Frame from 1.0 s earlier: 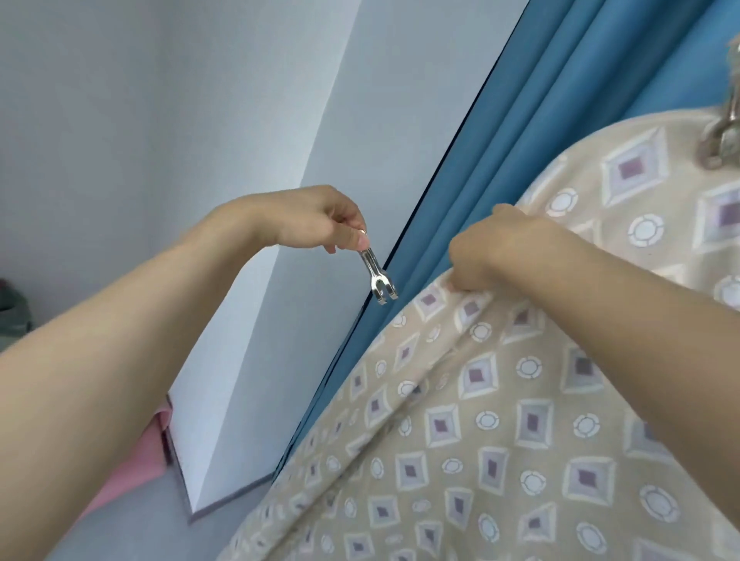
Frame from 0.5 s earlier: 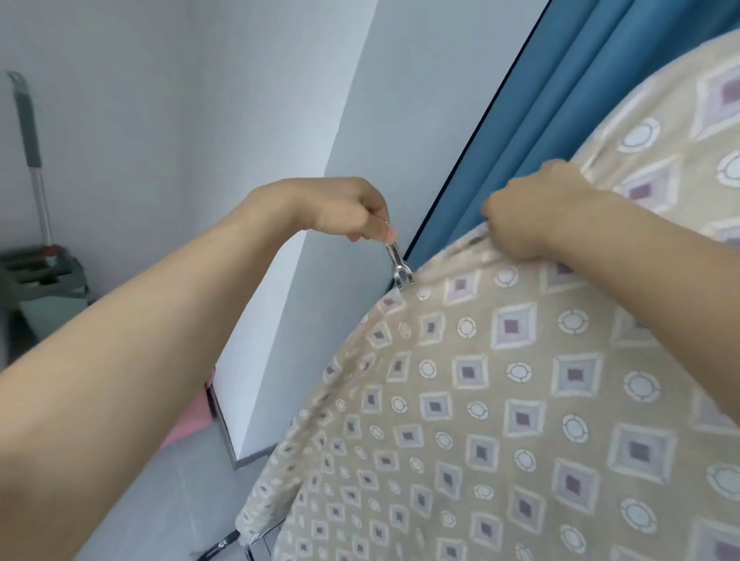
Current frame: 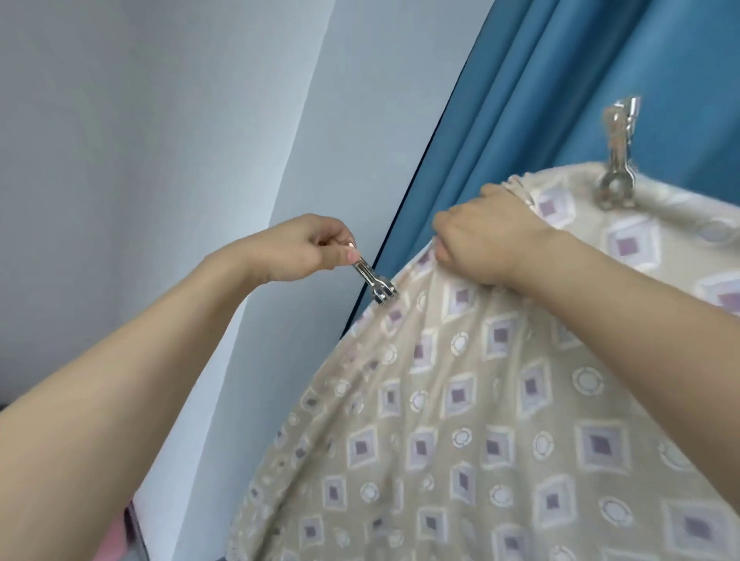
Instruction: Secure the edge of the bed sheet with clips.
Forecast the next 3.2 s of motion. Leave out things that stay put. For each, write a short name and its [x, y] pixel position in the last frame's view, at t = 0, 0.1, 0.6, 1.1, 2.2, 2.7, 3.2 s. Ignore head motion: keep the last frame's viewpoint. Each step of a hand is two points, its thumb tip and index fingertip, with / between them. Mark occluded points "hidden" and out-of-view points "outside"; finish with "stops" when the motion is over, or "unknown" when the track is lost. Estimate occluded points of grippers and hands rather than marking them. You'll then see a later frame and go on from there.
metal clip: [372, 279] [385, 267] [436, 268] [426, 272] [430, 251] [450, 249] [461, 261]
beige patterned bed sheet: [497, 405] [504, 402] [557, 393] [552, 391] [559, 393] [565, 394] [564, 401]
left hand: [358, 255]/[354, 259] [369, 244]/[365, 247] [423, 239]/[418, 243] [422, 242]/[413, 247] [417, 224]/[416, 230] [435, 220]/[432, 227] [468, 279]/[464, 260]
right hand: [444, 229]/[458, 234] [459, 248]/[469, 247] [512, 237]/[509, 243] [472, 240]/[479, 220] [492, 227]/[484, 231] [486, 244]/[494, 213] [484, 244]/[491, 215]

